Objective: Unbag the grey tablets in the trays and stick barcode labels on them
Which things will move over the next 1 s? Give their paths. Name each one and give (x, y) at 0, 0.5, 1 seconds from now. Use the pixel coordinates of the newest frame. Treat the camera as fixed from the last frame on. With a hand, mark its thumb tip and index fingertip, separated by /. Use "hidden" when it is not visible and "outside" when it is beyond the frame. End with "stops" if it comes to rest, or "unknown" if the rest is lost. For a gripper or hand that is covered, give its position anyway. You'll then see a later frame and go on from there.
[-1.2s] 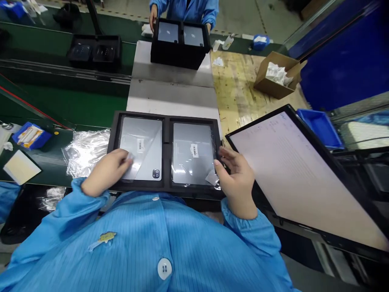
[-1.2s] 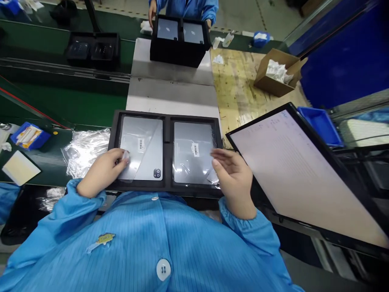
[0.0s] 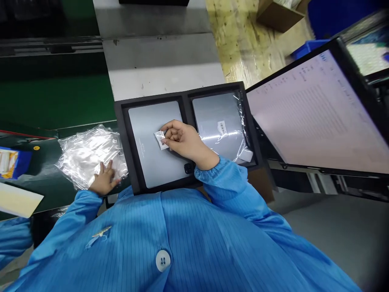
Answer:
grey tablet: (159, 143) (156, 140) (153, 138)
white barcode label: (161, 140) (213, 118) hidden
left hand: (114, 170)/(111, 173) (190, 156)/(186, 150) (179, 154)/(185, 143)
right hand: (161, 141)/(162, 131) (210, 117)/(219, 111) (210, 130)/(208, 122)

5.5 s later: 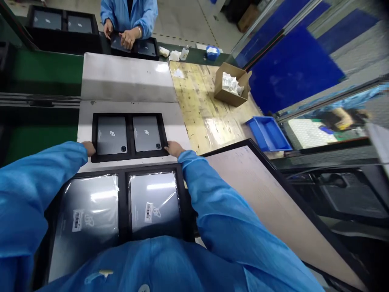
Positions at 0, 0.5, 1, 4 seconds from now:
black two-slot tray: (122, 211) (119, 211) (133, 200) hidden

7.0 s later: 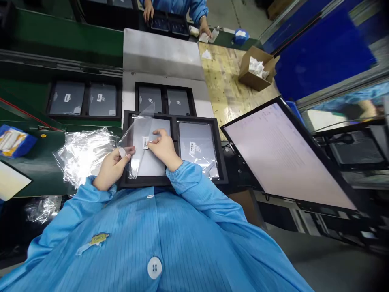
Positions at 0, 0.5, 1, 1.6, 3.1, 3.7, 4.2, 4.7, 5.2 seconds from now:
grey tablet: (151, 148) (151, 148) (151, 148) (147, 140) (157, 140) stops
grey tablet: (198, 149) (198, 149) (198, 149) (198, 149) (198, 149) (198, 149) (198, 149) (197, 146) (192, 140)
clear plastic bag: (137, 142) (62, 119) hidden hidden hidden hidden hidden hidden hidden
white barcode label: (145, 143) (146, 141) (153, 140) (184, 149) hidden hidden hidden hidden hidden
white barcode label: (192, 148) (192, 148) (192, 148) (192, 148) (199, 146) (190, 145) (193, 144) (222, 140) (227, 154)
left hand: (132, 155)/(134, 150) (66, 131)/(74, 135) unknown
right hand: (148, 143)/(152, 134) (150, 143)/(155, 138) (158, 142)/(165, 137) (181, 153)/(192, 146) (203, 150)/(207, 150) (193, 148)/(196, 144) (196, 147)/(200, 143) (228, 143)/(232, 143) (228, 157)/(233, 155)

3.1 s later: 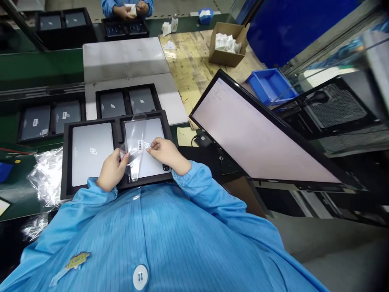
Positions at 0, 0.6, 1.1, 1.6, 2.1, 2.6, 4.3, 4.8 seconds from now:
grey tablet: (147, 148) (147, 148) (147, 148) (147, 147) (143, 141) (145, 146) (142, 98) (142, 98)
white barcode label: (146, 146) (142, 146) (142, 145) (161, 137) (174, 148) hidden hidden hidden
right hand: (148, 150)/(152, 149) (143, 149)/(144, 145) (142, 148)/(145, 143) (159, 140)/(168, 138) (173, 152)/(176, 150) (170, 141)/(171, 141) (179, 121)/(180, 121) (170, 156)/(171, 159)

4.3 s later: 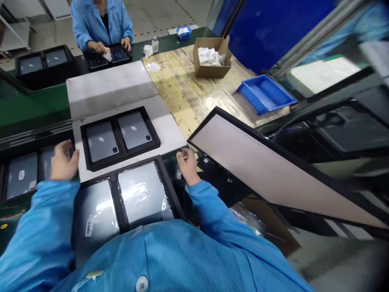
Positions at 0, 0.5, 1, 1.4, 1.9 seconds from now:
black and green barcode scanner: hidden hidden (192, 204) (38, 246) (63, 246)
left hand: (76, 156)/(66, 147) (66, 212)/(62, 199) (86, 243)/(96, 226) (50, 248)/(57, 242) (59, 272)/(61, 260)
right hand: (178, 154)/(180, 151) (175, 191)/(177, 195) (175, 219)/(182, 211) (113, 270)/(117, 250) (143, 251)/(147, 242)

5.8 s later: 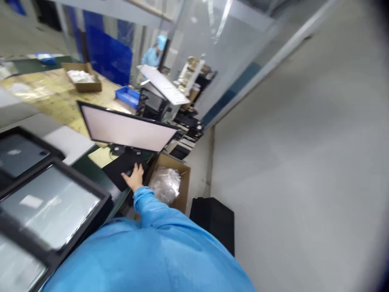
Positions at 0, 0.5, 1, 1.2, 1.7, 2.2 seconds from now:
clear plastic bag: (49, 207) (59, 206) (71, 202) stops
black and green barcode scanner: hidden outside outside outside (8, 217) (7, 207)
right hand: (125, 173)/(136, 163) (37, 242)/(49, 226) unknown

